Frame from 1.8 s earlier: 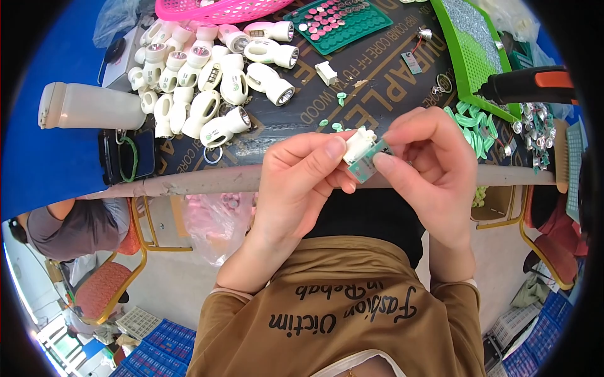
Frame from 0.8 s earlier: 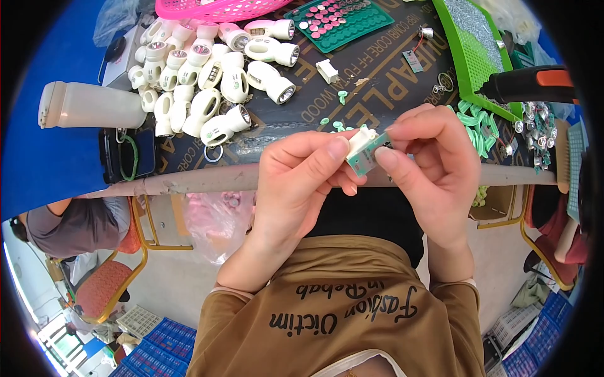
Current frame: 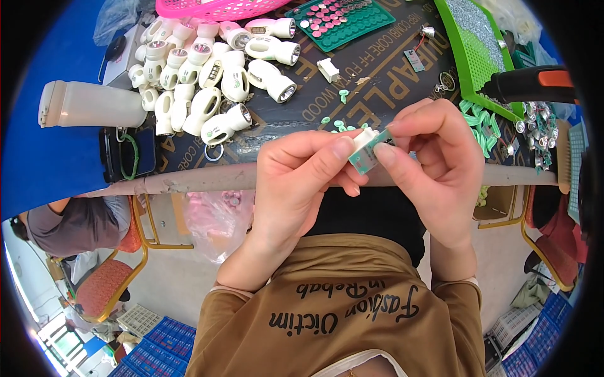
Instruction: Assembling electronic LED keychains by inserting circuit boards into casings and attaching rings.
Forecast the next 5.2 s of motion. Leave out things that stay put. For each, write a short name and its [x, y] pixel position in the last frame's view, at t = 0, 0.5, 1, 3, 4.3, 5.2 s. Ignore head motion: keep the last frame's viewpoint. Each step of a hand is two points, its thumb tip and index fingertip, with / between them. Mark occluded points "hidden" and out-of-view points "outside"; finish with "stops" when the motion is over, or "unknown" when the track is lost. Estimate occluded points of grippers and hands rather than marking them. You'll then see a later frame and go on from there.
white plastic battery holder: [365, 139] [361, 140] [350, 144] [356, 209] [356, 159] [381, 146]
green circuit board with LED reflector: [371, 153] [369, 152] [364, 155] [377, 213] [366, 168] [381, 158]
left hand: [339, 143]/[361, 137] [335, 146]/[357, 136] [353, 161]/[353, 135] [360, 230]/[348, 190] [357, 178]/[355, 144] [388, 165]/[386, 144]
right hand: [383, 159]/[396, 133] [382, 157]/[395, 132] [390, 156]/[392, 138] [373, 225]/[373, 185] [408, 189]/[402, 124] [397, 165]/[409, 148]

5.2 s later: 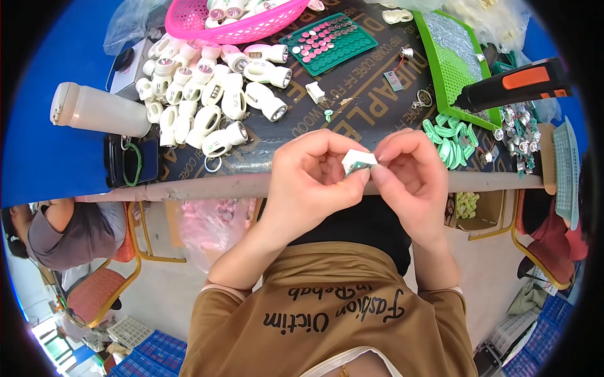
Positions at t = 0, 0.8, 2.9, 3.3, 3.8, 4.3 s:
white plastic battery holder: [359, 157] [400, 144] [398, 148] [407, 151] [407, 157] [408, 156]
green circuit board with LED reflector: [359, 168] [401, 157] [397, 159] [409, 160] [416, 156] [416, 157]
black and orange electric screwdriver: [513, 86] [513, 86] [488, 35] [524, 64] [517, 199] [511, 204]
left hand: [365, 174]/[363, 156] [402, 155]/[406, 150] [400, 157]/[403, 155] [412, 163]/[412, 157] [416, 167]/[412, 160] [412, 168]/[407, 165]
right hand: [373, 174]/[383, 158] [495, 115]/[510, 69] [488, 10]/[489, 17] unknown

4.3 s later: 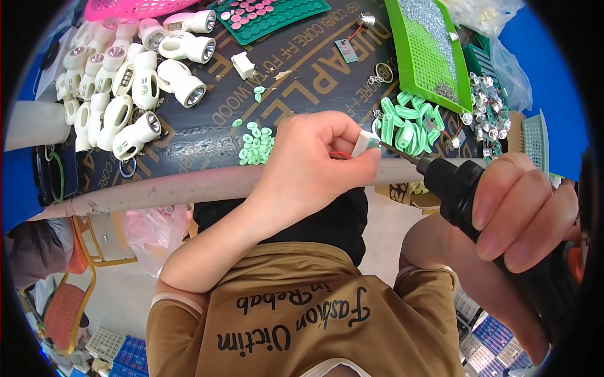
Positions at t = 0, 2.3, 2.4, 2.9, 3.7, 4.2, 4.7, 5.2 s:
white plastic battery holder: [362, 142] [341, 103] [341, 104] [338, 109] [341, 117] [342, 119] [341, 121] [345, 123]
green circuit board with LED reflector: [373, 144] [350, 115] [351, 115] [351, 117] [357, 120] [357, 123] [352, 124] [356, 128]
black and orange electric screwdriver: [505, 226] [486, 26] [486, 28] [514, 40] [498, 206] [494, 202] [478, 200] [510, 207]
left hand: [368, 158]/[361, 154] [354, 110]/[358, 87] [353, 110]/[359, 90] [355, 115]/[363, 101] [361, 121]/[370, 107] [363, 123]/[371, 108] [358, 127]/[368, 108] [361, 129]/[372, 113]

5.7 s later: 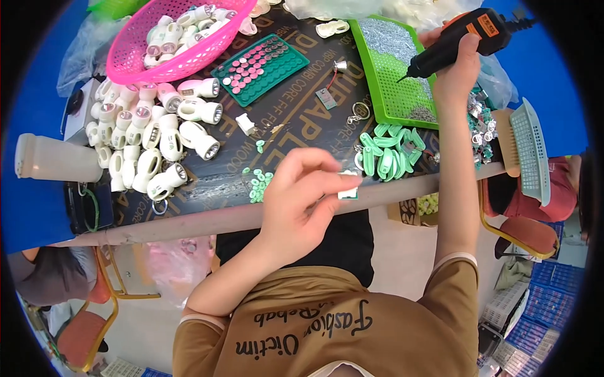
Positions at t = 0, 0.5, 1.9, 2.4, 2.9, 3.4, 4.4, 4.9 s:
white plastic battery holder: [347, 187] [330, 209] [363, 209] [353, 208] [354, 209] [355, 209] [375, 208] [374, 207]
green circuit board with LED reflector: [350, 197] [321, 196] [355, 209] [346, 208] [346, 208] [347, 207] [367, 206] [361, 211]
black and orange electric screwdriver: [458, 44] [449, 79] stops
white flashlight casing half: [331, 28] [331, 28] [331, 28] [331, 28] [331, 28] [331, 28] [335, 96] [311, 211]
left hand: [335, 195]/[354, 181] [317, 226]/[330, 222] [234, 132]/[253, 119] [311, 92]/[307, 88] [245, 85]/[256, 77] [194, 119]/[193, 117] [304, 123]/[309, 102] [301, 205]/[289, 186]
right hand: [469, 37]/[451, 27] [346, 219]/[341, 189] [376, 212]/[362, 188] [361, 218]/[353, 191] [360, 219]/[351, 186] [364, 213]/[346, 195] [391, 210]/[364, 190] [402, 196]/[357, 189]

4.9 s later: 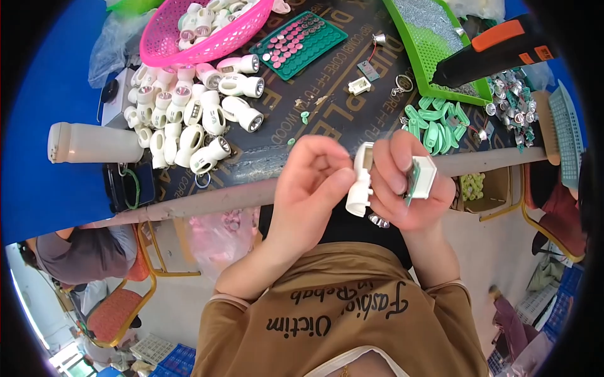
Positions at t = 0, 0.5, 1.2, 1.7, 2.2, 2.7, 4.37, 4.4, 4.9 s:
white plastic battery holder: [424, 177] [389, 159] [357, 174] [356, 178] [354, 172] [354, 200] hidden hidden [324, 174]
green circuit board with LED reflector: [412, 181] [378, 153] [351, 161] [349, 164] [350, 177] [351, 189] hidden hidden [330, 183]
white flashlight casing half: [361, 179] [343, 171] [339, 184] [338, 185] [347, 177] [349, 207] [338, 160] [337, 160] [328, 160]
left hand: [350, 173]/[338, 154] [346, 195]/[330, 132] [350, 211]/[324, 160] [350, 209]/[320, 163] [345, 194]/[342, 151] [338, 221]/[334, 147] [340, 163]/[350, 164] [339, 161]/[351, 162] [346, 177]/[335, 138]
right hand: [452, 167]/[408, 157] [401, 174]/[396, 137] [374, 194]/[375, 169] [374, 200]/[374, 171] [364, 190]/[368, 156] [370, 207]/[370, 186] [378, 163]/[380, 149] [379, 165]/[380, 151] [372, 165]/[372, 151]

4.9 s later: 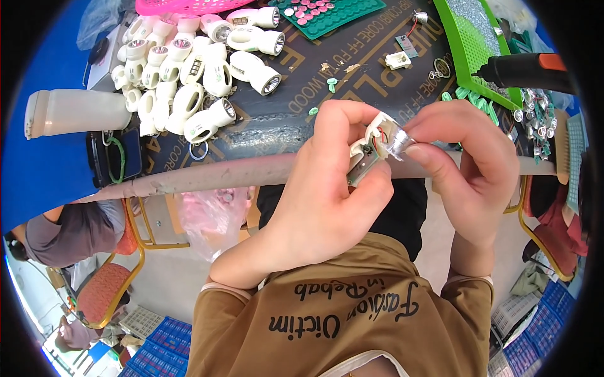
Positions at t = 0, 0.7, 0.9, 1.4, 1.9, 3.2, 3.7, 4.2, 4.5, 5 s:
white plastic battery holder: [357, 156] [365, 162] [364, 166] [348, 172] [349, 174] hidden hidden hidden hidden [344, 265]
green circuit board with LED reflector: [363, 168] [374, 170] [371, 174] [354, 181] [353, 185] [384, 159] [384, 160] [379, 156] [381, 170] [335, 265]
white flashlight casing half: [368, 139] [373, 143] [373, 145] [364, 159] [366, 158] [393, 147] [392, 145] [387, 146] [388, 157] [328, 263]
left hand: [384, 163]/[374, 114] [387, 173]/[375, 120] [384, 175]/[375, 122] [379, 178]/[383, 141] [381, 176]/[380, 139] [359, 159]/[373, 142] [361, 159]/[372, 143] [359, 159]/[370, 143] [359, 173]/[365, 150] [320, 251]/[343, 168]
right hand: [418, 153]/[423, 138] [417, 140]/[424, 135] [414, 147]/[423, 137] [405, 189]/[424, 146] [404, 175]/[424, 135] [413, 165]/[418, 127] [412, 164]/[417, 126] unknown

